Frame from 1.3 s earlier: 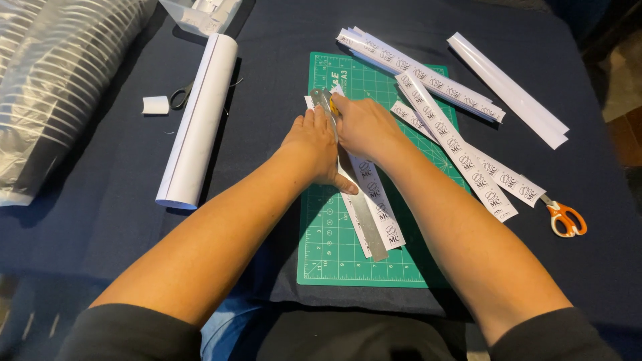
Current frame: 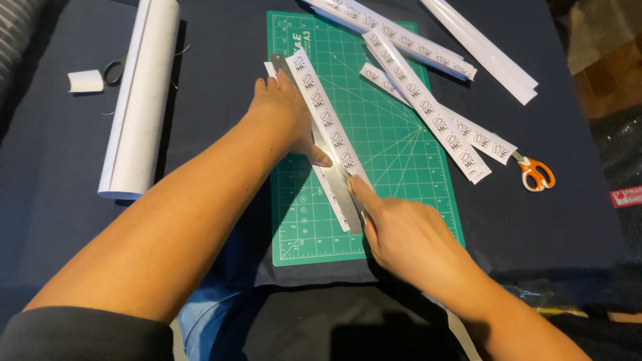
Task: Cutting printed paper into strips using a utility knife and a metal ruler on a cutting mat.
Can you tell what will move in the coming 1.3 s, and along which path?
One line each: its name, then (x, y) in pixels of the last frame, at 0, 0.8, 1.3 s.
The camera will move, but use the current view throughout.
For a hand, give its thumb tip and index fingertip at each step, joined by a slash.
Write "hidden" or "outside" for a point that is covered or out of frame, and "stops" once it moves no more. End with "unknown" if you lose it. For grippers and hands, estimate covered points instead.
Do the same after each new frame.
yellow utility knife: (354, 193) (398, 267) (382, 173)
left hand: (337, 170)/(291, 90) (335, 169)/(295, 86) (327, 170)/(320, 121)
right hand: (372, 219)/(353, 184) (416, 299)/(395, 248) (373, 198)/(390, 203)

